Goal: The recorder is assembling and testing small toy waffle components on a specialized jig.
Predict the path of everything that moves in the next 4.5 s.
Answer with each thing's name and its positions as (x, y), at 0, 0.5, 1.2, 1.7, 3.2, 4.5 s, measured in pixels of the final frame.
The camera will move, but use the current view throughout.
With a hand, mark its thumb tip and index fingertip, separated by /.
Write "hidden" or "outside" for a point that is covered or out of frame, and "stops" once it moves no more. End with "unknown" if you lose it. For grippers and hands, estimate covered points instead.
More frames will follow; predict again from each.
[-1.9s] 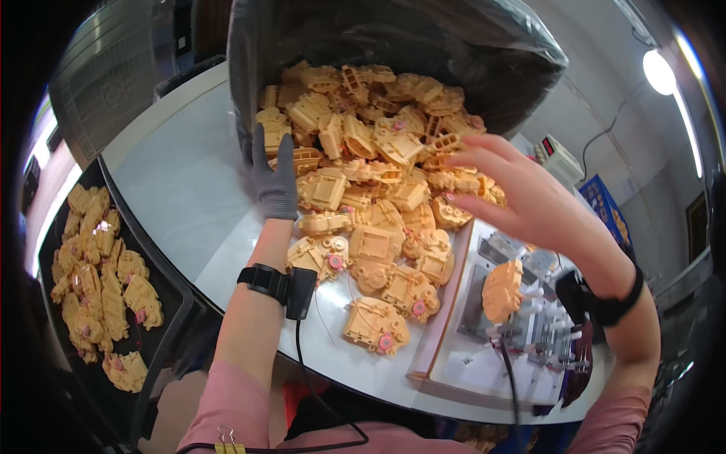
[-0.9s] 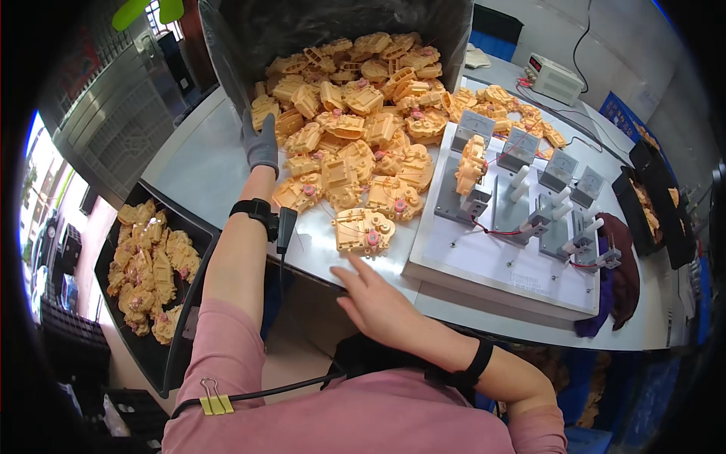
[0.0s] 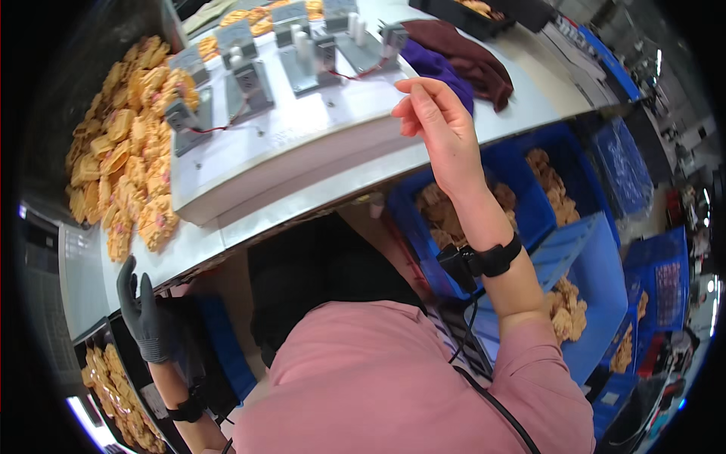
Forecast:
yellow binder clip: (142, 408) (142, 408) outside outside outside outside
left hand: (138, 277)/(129, 257) (131, 191)/(122, 174) (137, 172)/(131, 155) (137, 182)/(130, 164) (135, 207)/(121, 181) unknown
right hand: (414, 92)/(393, 88) (304, 290)/(292, 290) outside outside outside outside

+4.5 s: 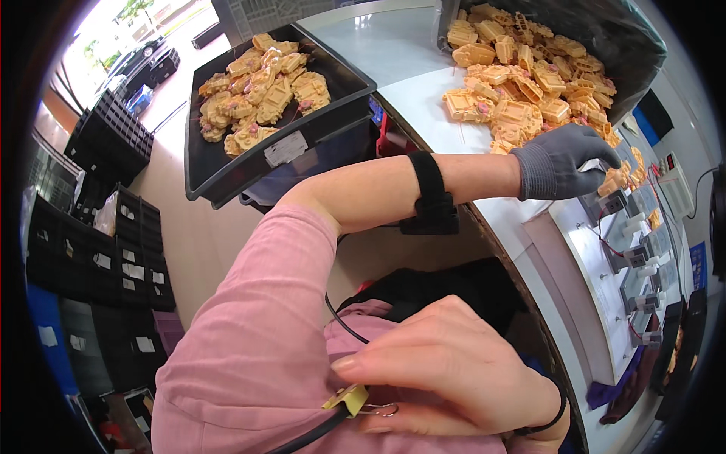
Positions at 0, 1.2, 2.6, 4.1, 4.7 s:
yellow binder clip: (349, 398) hidden hidden (400, 407) (422, 399)
right hand: (366, 420)/(334, 359) (348, 431)/(320, 410) outside/(412, 446) (406, 431)/(433, 409) (433, 431)/(455, 401)

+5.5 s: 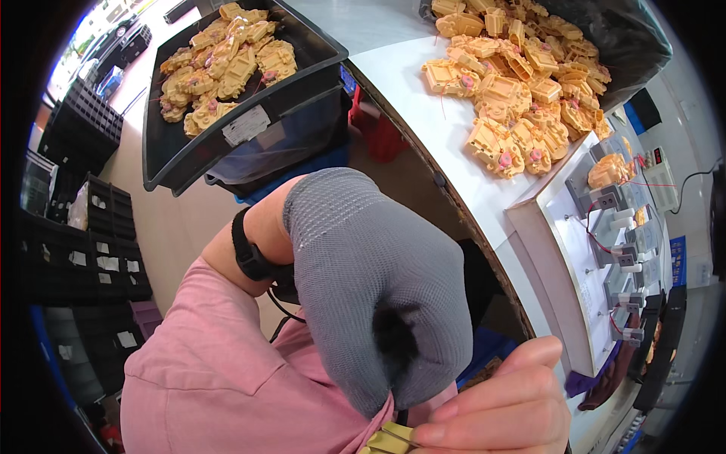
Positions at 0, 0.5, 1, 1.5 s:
yellow binder clip: (389, 439) (372, 433) (352, 440) (352, 440)
left hand: (368, 417)/(382, 410) (385, 402)/(388, 391) (408, 356)/(422, 356) (351, 314)/(356, 303)
right hand: (410, 446)/outside outside outside/(432, 442) (449, 380)/(467, 354)

